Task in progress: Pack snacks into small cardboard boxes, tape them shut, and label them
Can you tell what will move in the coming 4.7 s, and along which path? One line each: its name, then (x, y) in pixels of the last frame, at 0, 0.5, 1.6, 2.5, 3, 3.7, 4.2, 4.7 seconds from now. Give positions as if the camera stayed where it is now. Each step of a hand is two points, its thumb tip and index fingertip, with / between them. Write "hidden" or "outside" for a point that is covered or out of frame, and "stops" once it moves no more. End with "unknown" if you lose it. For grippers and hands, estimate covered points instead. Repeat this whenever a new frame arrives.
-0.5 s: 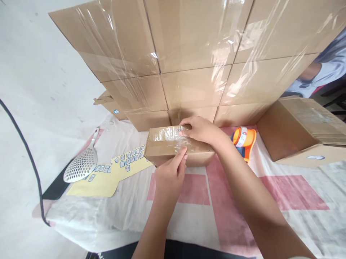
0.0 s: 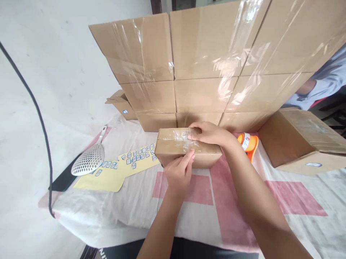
small cardboard box: (188, 147) (186, 155) (110, 116) (114, 115) (114, 115) (112, 115) (100, 124) (200, 184)
clear tape strip: (190, 144) (184, 150) hidden hidden hidden hidden hidden hidden
left hand: (190, 158)/(193, 151) (178, 173)/(185, 161) (134, 178)/(134, 169) (129, 179)/(132, 179) (131, 178)/(132, 177) (122, 117)/(114, 113) (114, 135)/(112, 128) (165, 188)/(151, 159)
right hand: (189, 136)/(189, 134) (205, 168)/(206, 133) (116, 124)/(123, 107) (230, 173)/(231, 169) (302, 165)/outside (144, 143)/(148, 121) (108, 136)/(111, 116) (207, 234)/(237, 176)

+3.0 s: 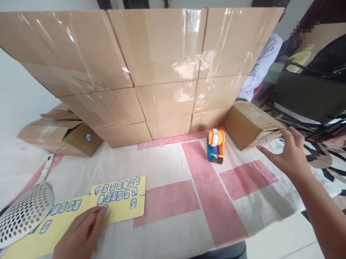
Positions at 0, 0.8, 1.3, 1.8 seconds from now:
small cardboard box: (61, 137) (56, 137) (33, 156) (178, 204)
left hand: (100, 214)/(102, 211) (72, 138)/(57, 134) (60, 166)/(56, 157) (137, 226)/(110, 195)
right hand: (255, 147)/(277, 128) (110, 166)/(110, 137) (50, 170)/(49, 141) outside/(211, 187)

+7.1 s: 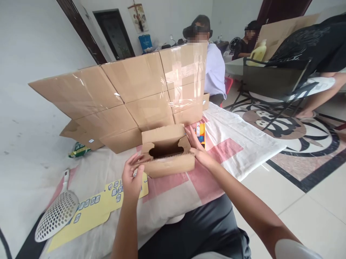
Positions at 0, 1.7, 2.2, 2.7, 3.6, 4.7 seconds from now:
orange and blue tape dispenser: (201, 134) (216, 137) (210, 136) (205, 136) stops
clear tape strip: hidden (210, 154) (207, 176) (187, 161) (182, 168) (202, 200)
left hand: (144, 164)/(135, 154) (212, 155)/(211, 161) (206, 167)/(205, 177) (187, 165)/(190, 172) (181, 179)/(187, 173) (190, 204)/(197, 208)
right hand: (186, 149)/(187, 128) (218, 142)/(220, 148) unknown

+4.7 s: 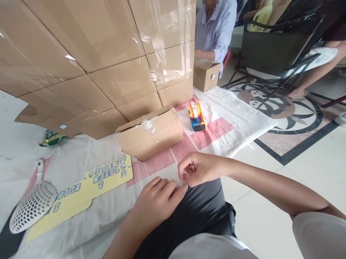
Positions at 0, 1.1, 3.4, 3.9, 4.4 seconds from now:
small cardboard box: (43, 121) (43, 121) (26, 118) (104, 178) (152, 122)
clear tape strip: (185, 181) (148, 124) hidden hidden hidden
left hand: (173, 187)/(181, 189) (151, 125)/(145, 124) (20, 107)/(10, 105) unknown
right hand: (188, 185)/(186, 185) (152, 118)/(150, 120) unknown

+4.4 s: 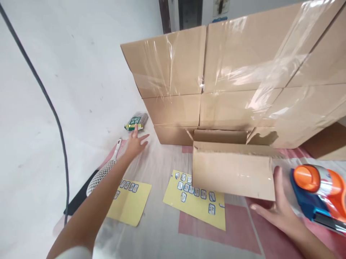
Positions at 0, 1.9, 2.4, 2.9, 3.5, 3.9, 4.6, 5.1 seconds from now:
small cardboard box: (232, 164) (233, 197) (275, 198) (282, 188) (266, 169) (270, 169) (251, 169) (246, 173)
orange and blue tape dispenser: (320, 193) (320, 193) (320, 193) (320, 193) (320, 193) (320, 193) outside outside
green and clear snack bag: (136, 122) hidden (232, 168) (224, 137) (243, 158) (243, 158) hidden hidden
right hand: (249, 198)/(279, 169) (239, 227)/(224, 195) (285, 227)/(289, 225) (270, 212)/(281, 210) (271, 194)/(276, 168) (302, 176)/(281, 142) outside outside

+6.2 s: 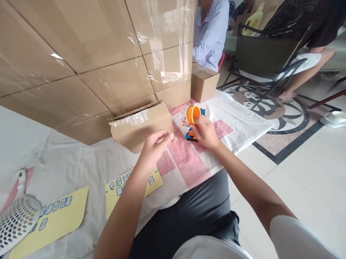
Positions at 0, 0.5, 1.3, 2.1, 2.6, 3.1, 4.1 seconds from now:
orange and blue tape dispenser: (194, 122) (188, 123) hidden (181, 125) stops
clear tape strip: hidden (187, 139) (171, 158) (157, 149) (138, 114) (138, 119) (134, 117)
left hand: (178, 135)/(177, 142) (186, 144)/(186, 148) (172, 153)/(172, 161) (159, 153)/(160, 153) (143, 120)/(145, 127) (140, 120)/(143, 131) (142, 132)/(129, 109)
right hand: (190, 125)/(195, 130) (195, 110)/(196, 119) unknown

